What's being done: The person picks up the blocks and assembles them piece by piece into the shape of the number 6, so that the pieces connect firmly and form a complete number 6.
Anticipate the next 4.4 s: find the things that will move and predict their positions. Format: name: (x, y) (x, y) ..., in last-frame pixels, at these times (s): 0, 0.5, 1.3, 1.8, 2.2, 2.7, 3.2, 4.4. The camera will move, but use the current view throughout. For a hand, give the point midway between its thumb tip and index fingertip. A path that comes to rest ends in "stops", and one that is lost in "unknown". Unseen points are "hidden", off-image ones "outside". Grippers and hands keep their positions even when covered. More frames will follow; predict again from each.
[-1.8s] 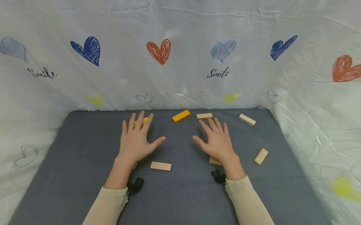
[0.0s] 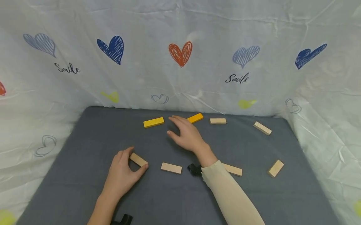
plain wooden block: (139, 160) (138, 160) (138, 160) (138, 160) (138, 161) (138, 160) (139, 159) (161, 152)
yellow block: (153, 122) (153, 122) (153, 122) (153, 123) (154, 124) (157, 125) (162, 127) (175, 135)
left hand: (139, 157) (139, 158) (139, 159) (139, 159) (139, 160) (139, 159) (140, 157) (161, 151)
right hand: (167, 125) (161, 124) (156, 123) (153, 124) (155, 122) (158, 123) (164, 125) (177, 131)

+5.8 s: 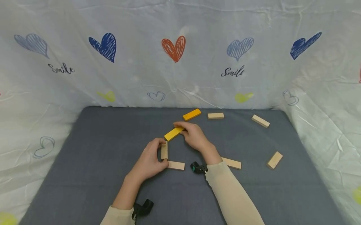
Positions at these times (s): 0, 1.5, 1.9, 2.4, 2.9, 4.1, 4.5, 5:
right hand: (176, 128) (177, 127) (178, 124) (184, 115) (188, 112) (188, 114) (188, 115) (189, 117)

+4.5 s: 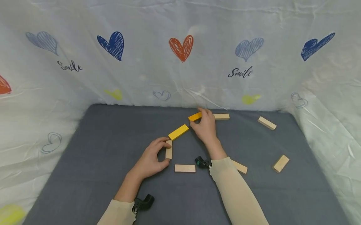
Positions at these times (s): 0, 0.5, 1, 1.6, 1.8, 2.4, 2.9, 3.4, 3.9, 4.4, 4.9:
plain wooden block: (239, 166) (239, 166) (239, 166) (239, 166) (239, 166) (239, 166) (239, 166) (239, 166) (239, 166) (247, 171) hidden

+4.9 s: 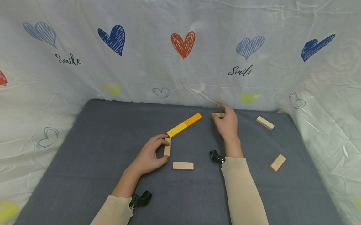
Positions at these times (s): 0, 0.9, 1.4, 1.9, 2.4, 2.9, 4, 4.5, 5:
plain wooden block: (219, 114) (219, 114) (219, 114) (218, 114) (217, 115) (211, 118) (197, 131) (188, 135) (183, 137)
right hand: (216, 109) (216, 111) (216, 111) (216, 111) (214, 112) (207, 116) (193, 128) (184, 132) (179, 134)

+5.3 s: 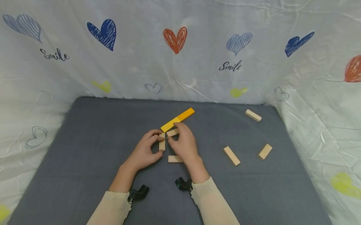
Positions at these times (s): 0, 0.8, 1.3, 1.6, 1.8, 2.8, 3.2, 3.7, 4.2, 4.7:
right hand: (170, 130) (169, 131) (169, 129) (172, 127) (172, 126) (180, 119) (189, 113) (202, 109) (213, 108) (222, 109)

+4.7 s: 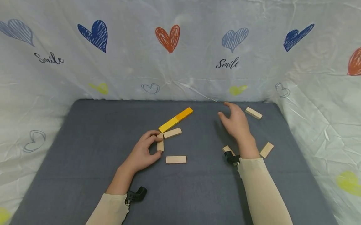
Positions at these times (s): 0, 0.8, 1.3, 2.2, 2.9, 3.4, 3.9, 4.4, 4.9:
right hand: (221, 108) (234, 110) (240, 112) (248, 112) (252, 111) (253, 111) (253, 111) (251, 110) (250, 109)

